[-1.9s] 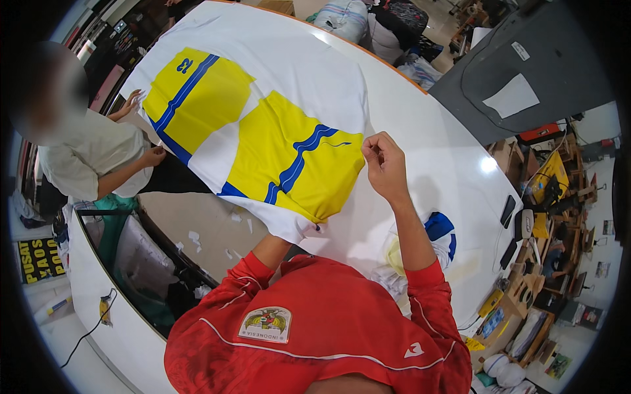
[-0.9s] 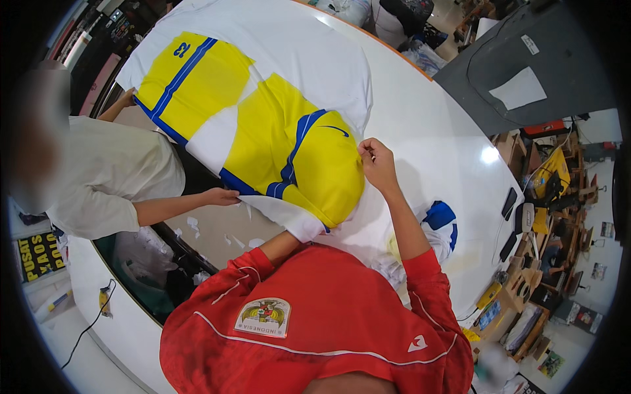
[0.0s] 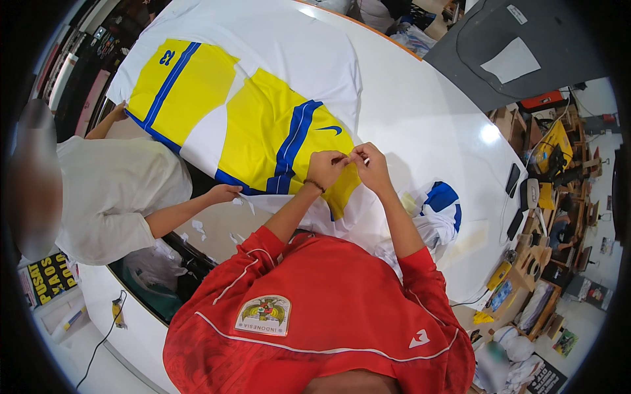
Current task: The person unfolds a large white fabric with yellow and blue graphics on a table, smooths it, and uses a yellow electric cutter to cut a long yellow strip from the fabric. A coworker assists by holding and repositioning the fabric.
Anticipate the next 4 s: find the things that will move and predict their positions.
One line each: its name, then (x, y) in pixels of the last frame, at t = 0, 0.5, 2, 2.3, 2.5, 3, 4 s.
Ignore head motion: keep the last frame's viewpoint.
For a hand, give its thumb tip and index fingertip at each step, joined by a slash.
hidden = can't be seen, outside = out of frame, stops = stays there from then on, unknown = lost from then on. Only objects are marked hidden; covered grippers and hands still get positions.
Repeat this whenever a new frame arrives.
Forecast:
white fabric with yellow and blue shorts print: (246, 116) (247, 115) (244, 95) (207, 81) (210, 83) (222, 84) (222, 84)
white fabric with blue number 13 jersey print: (439, 211) (439, 211) (439, 211) (439, 211) (439, 211) (436, 214) (533, 229)
left hand: (349, 162)/(345, 156) (330, 157)/(331, 159) (235, 108)/(235, 102) (136, 103)/(139, 100) (196, 112)/(200, 105) (377, 215)/(378, 210) (481, 217)/(483, 204)
right hand: (354, 155)/(355, 153) (347, 176)/(352, 167) (430, 202)/(432, 197) (490, 261)/(492, 258) (458, 259)/(459, 255) (452, 230)/(457, 221) (583, 211)/(589, 195)

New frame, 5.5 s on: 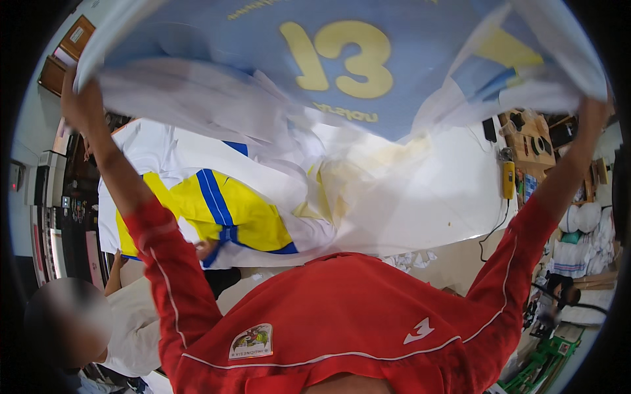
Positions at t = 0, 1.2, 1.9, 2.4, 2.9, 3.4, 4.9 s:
white fabric with blue number 13 jersey print: (330, 74) (327, 157) (254, 160) (262, 168) (371, 117) (399, 142) (379, 142)
white fabric with long yellow strip: (330, 182) (330, 182) (330, 182) (330, 182) (330, 182) (339, 201) (371, 199)
left hand: (90, 79)/(83, 66) (241, 240)/(243, 226) (235, 187)/(228, 166) (233, 185)/(225, 166) (344, 121)/(349, 103) (333, 205)/(333, 188) (274, 159)/(286, 163)
right hand: (582, 96)/(583, 80) (466, 201)/(476, 191) (345, 152)/(344, 139) (365, 203)/(366, 193) (403, 196)/(415, 171) (474, 162)/(479, 153) (457, 215)/(457, 205)

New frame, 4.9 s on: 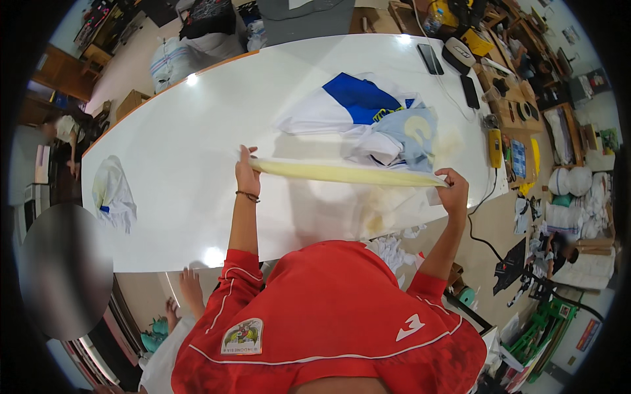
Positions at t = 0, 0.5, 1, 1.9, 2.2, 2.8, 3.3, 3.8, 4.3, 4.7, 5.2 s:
white fabric with blue number 13 jersey print: (370, 118) (370, 118) (370, 118) (370, 118) (370, 118) (370, 118) (370, 118) (376, 118) (390, 127) (409, 143) (425, 152)
white fabric with long yellow strip: (345, 174) (383, 183) (371, 179) (346, 169) (313, 159) (273, 141) (277, 129) (249, 137) (274, 161) (281, 157) (289, 151)
left hand: (245, 144)/(258, 146) (276, 169)/(274, 170) (232, 185)/(229, 182) (352, 181)/(352, 161) (288, 166)/(284, 163) (230, 169)/(228, 165) (214, 157)/(214, 154) (213, 169)/(213, 161) (237, 190)/(238, 184) (244, 180)/(248, 174) (258, 168)/(262, 164)
right hand: (441, 183)/(440, 172) (481, 147)/(488, 137) (356, 129)/(358, 113) (355, 150)/(353, 142) (364, 158)/(365, 150) (353, 117)/(351, 108) (384, 95)/(380, 88) (372, 115)/(380, 89) (405, 115)/(407, 105) (399, 167)/(419, 154) (422, 171)/(441, 158)

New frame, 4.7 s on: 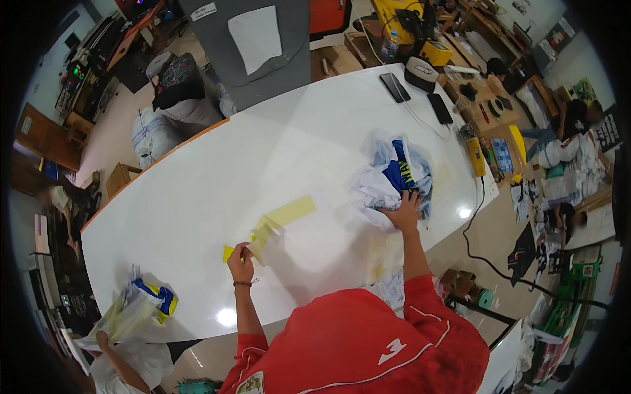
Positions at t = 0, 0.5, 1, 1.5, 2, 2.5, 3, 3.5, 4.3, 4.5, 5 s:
white fabric with blue number 13 jersey print: (394, 182) (413, 188) (410, 196) stops
white fabric with long yellow strip: (276, 222) (284, 218) (303, 252) (276, 216) (276, 233) (278, 233) (269, 225) (282, 243) (273, 244) stops
yellow electric rotary cutter: (475, 155) (475, 155) (475, 155) (475, 155) (475, 155) (475, 155) (475, 155) (475, 155) (477, 165) (472, 157) (477, 179)
left hand: (245, 250)/(248, 244) (256, 240)/(259, 235) (292, 254)/(288, 250) (215, 242)/(212, 232) (212, 271)/(214, 263) (200, 262)/(199, 257) (191, 271)/(191, 266) (221, 272)/(206, 268) (240, 273)/(221, 274) (247, 276)/(228, 278) (238, 265)/(217, 266)
right hand: (390, 208)/(406, 191) (412, 207)/(428, 189) (310, 270)/(303, 254) (342, 206)/(337, 200) (353, 215)/(346, 207) (356, 191)/(353, 184) (350, 205)/(346, 196) (369, 207)/(371, 200) (469, 167)/(476, 165) (469, 166)/(475, 165) (468, 189)/(465, 181)

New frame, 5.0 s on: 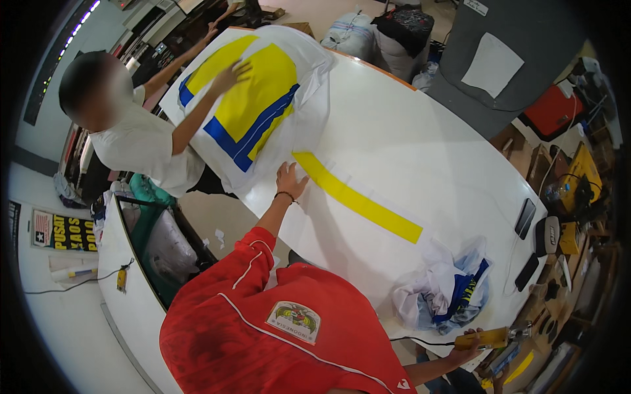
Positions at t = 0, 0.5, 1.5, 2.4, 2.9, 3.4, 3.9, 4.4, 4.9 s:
white fabric with long yellow strip: (355, 202) (355, 202) (352, 196) (330, 209) stops
yellow electric rotary cutter: (490, 339) (414, 273) (405, 258) (380, 296) (374, 285) (379, 278) (382, 275) (392, 261) (401, 241)
left hand: (309, 179)/(295, 162) (305, 171)/(295, 152) (310, 182)/(304, 161) (287, 180)/(275, 161) (301, 187)/(295, 167) (300, 186)/(293, 166) (299, 187)/(293, 167) (301, 187)/(295, 167) (294, 181)/(284, 163)
right hand: (479, 336)/(483, 329) (407, 276)/(417, 267) (396, 261)/(412, 258) (362, 304)/(388, 302) (358, 298)/(387, 294) (364, 291)/(391, 286) (367, 288)/(394, 281) (378, 276)/(403, 270) (386, 250)/(403, 246)

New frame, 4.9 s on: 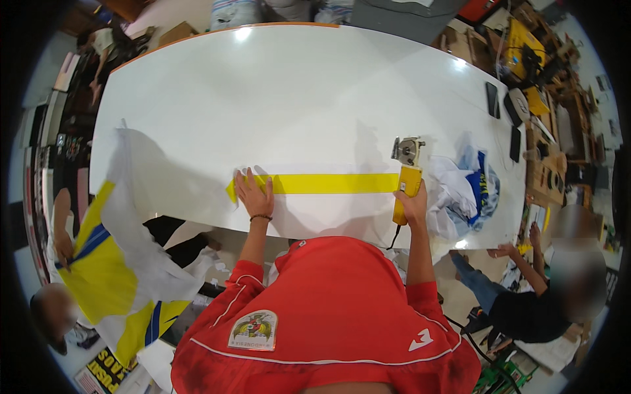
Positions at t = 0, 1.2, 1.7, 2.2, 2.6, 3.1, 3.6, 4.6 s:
white fabric with long yellow strip: (315, 183) (349, 153) (296, 126) (309, 140) (307, 142) (297, 152) stops
yellow electric rotary cutter: (408, 177) (412, 230) (397, 215) (395, 228) (396, 224) (392, 214) (386, 207) (390, 194)
left hand: (270, 180)/(249, 169) (328, 212)/(342, 190) (333, 162)/(330, 136) (350, 186)/(352, 158) (260, 148)/(242, 130) (247, 161)/(226, 148) (249, 164)/(229, 150) unknown
right hand: (396, 192)/(407, 179) (398, 242)/(413, 231) (388, 233)/(403, 216) (385, 245)/(403, 231) (387, 243)/(404, 228) (382, 230)/(403, 217) (378, 224)/(397, 211) (380, 210)/(399, 199)

